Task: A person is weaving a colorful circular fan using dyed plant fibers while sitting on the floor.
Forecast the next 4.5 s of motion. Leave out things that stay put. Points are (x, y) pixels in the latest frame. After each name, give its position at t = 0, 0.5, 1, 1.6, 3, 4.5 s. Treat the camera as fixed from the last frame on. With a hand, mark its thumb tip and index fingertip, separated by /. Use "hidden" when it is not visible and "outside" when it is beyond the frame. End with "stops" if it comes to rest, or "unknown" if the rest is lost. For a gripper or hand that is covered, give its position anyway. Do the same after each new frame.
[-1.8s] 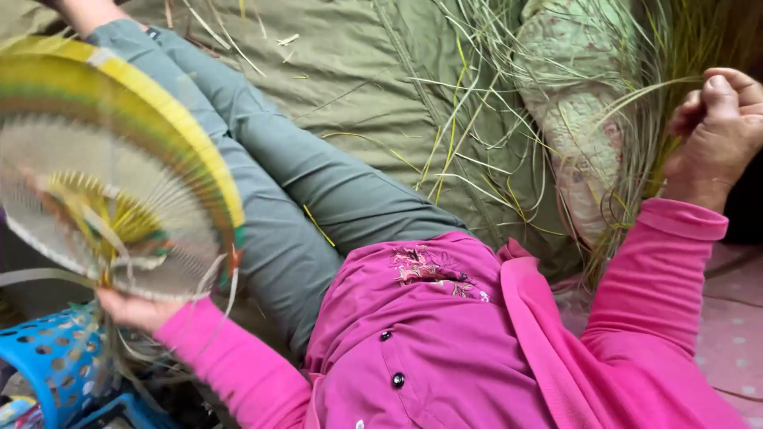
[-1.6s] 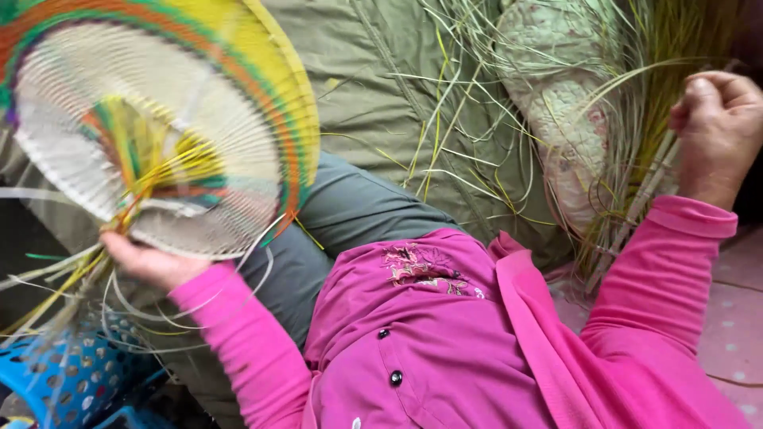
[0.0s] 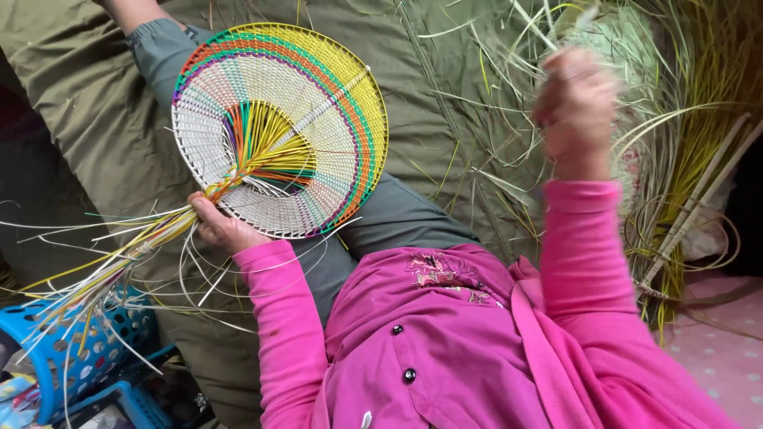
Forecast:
colorful round woven fan: (279, 131) (269, 122) (273, 116) (270, 118) (284, 134) (329, 219)
left hand: (195, 183)/(198, 179) (194, 175)/(196, 171) (195, 175)/(195, 171) (194, 182)/(195, 173) (187, 201)/(197, 188) (194, 224)/(200, 224)

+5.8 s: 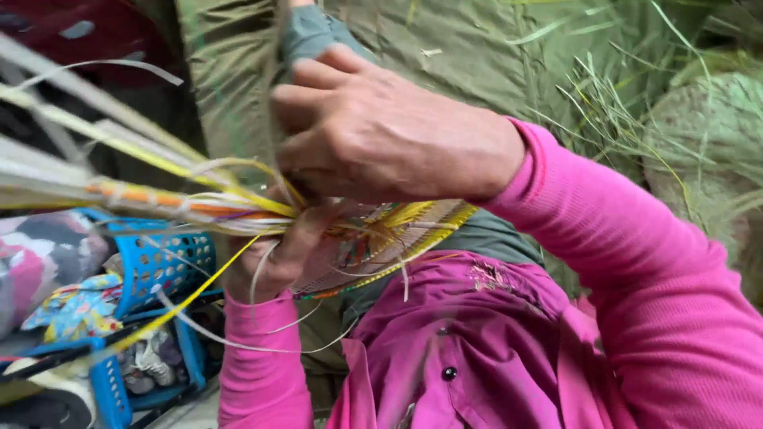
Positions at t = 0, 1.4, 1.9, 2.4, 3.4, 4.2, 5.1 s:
colorful round woven fan: (376, 232) hidden (227, 183) (359, 282) (340, 298) (354, 282) (343, 298)
right hand: (316, 175)/(301, 158) (732, 89)/(721, 101) unknown

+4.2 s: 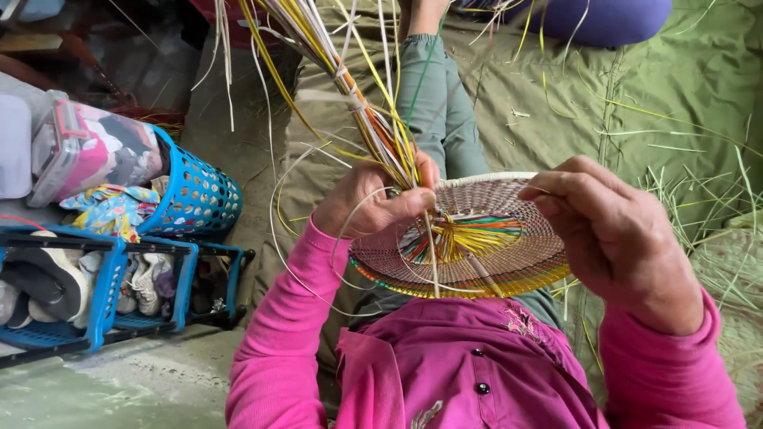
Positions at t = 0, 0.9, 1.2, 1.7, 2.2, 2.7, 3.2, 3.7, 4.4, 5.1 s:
colorful round woven fan: (465, 236) (451, 245) (448, 246) (449, 250) (475, 246) (467, 239) (457, 245) (476, 221) (468, 238) (459, 245)
left hand: (424, 199)/(427, 188) (405, 207)/(427, 202) (415, 203)/(435, 187) (418, 218)/(431, 199) (432, 217)/(443, 197) (430, 196)/(440, 184) (429, 191)/(437, 175) (429, 188)/(440, 171) (430, 184)/(443, 174) (443, 183)/(446, 177)
right hand: (537, 204)/(518, 199) (444, 204)/(442, 200) (438, 211)/(440, 210) (443, 212)/(441, 200) (453, 155)/(459, 161) (464, 145)/(462, 133) (420, 187)/(423, 179) (440, 254)/(432, 235) (454, 220)/(455, 187) (436, 209)/(428, 204)

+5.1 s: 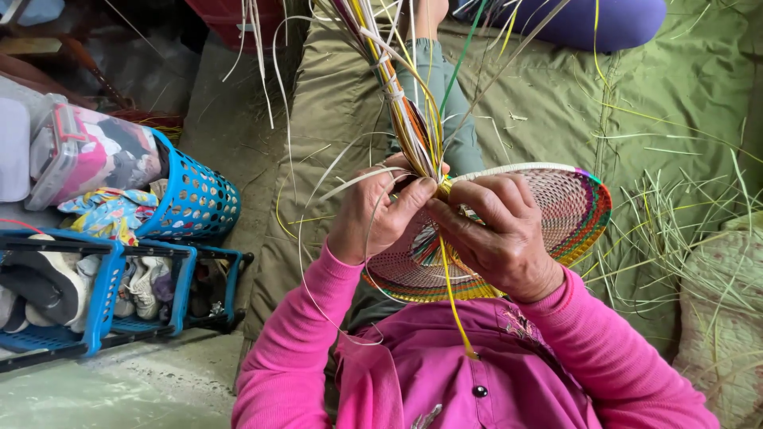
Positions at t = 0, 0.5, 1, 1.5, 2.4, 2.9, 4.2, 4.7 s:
colorful round woven fan: (459, 244) (456, 249) (469, 253) (474, 247) (471, 247) (473, 249) (457, 210) (435, 221)
left hand: (443, 183)/(445, 177) (440, 183)/(445, 178) (437, 192)/(447, 186) (431, 197)/(435, 188) (428, 194)/(438, 182) (432, 194)/(445, 188) (403, 170)/(414, 154) (410, 164)/(417, 149)
right hand: (436, 209)/(428, 204) (444, 199)/(433, 193) (442, 190)/(427, 173) (444, 178)/(453, 153) (469, 245)/(447, 215) (463, 220)/(449, 184) (497, 213)/(504, 195) (441, 263)/(440, 249)

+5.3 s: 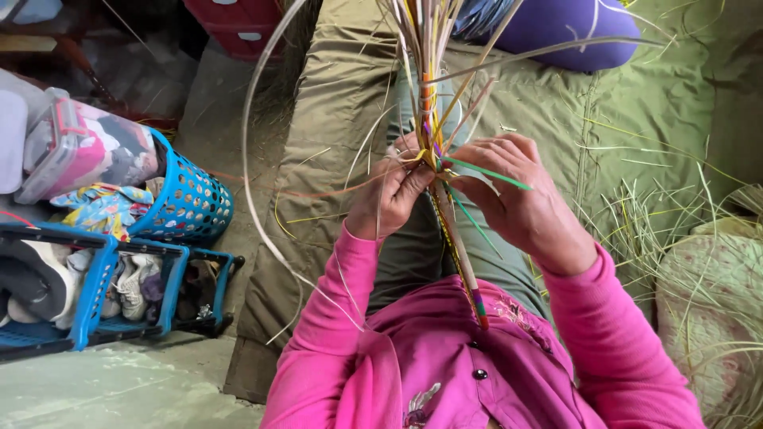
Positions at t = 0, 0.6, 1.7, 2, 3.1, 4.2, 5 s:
left hand: (434, 171)/(443, 158) (443, 174)/(448, 164) (445, 170)/(461, 155) (446, 169)/(464, 156) (451, 165)/(462, 141) (443, 163)/(454, 151) (447, 163)/(458, 143)
right hand: (455, 176)/(455, 155) (444, 144)/(457, 149) (482, 139)/(488, 135) (471, 152)/(481, 160) (461, 157)/(466, 142) (511, 196)/(508, 216) (450, 157)/(455, 143)

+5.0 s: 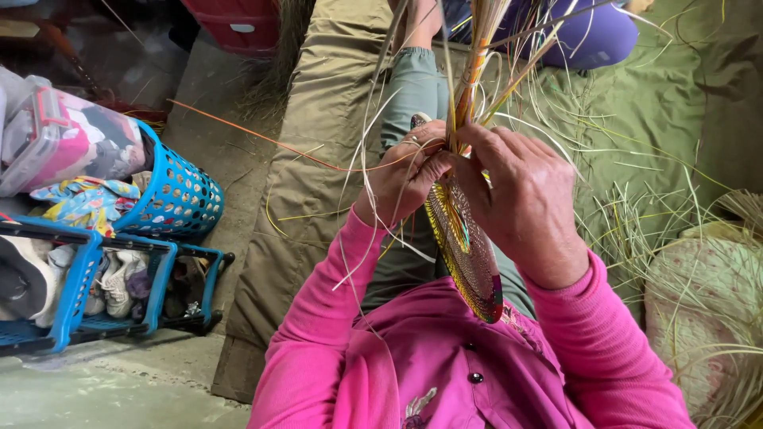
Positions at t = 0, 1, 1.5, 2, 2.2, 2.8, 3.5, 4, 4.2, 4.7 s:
colorful round woven fan: (460, 238) (451, 193) (465, 234) (465, 235) (464, 236) (488, 284) (471, 236) (468, 239) (469, 240) (452, 200)
left hand: (451, 158)/(463, 137) (458, 173)/(463, 156) (446, 166)/(459, 158) (449, 170)/(464, 158) (447, 169)/(464, 157) (464, 179)/(458, 162) (454, 172)/(455, 156) (454, 167)/(459, 154) (449, 167)/(461, 157) (443, 164)/(458, 163)
right hand: (456, 153)/(462, 137) (433, 227)/(441, 228) (477, 223)/(465, 215) (470, 189)/(470, 185) (476, 205)/(464, 200) (450, 194)/(439, 180) (474, 153)/(453, 133) (478, 186)/(472, 187) (484, 206)/(476, 207) (450, 240)/(444, 237)

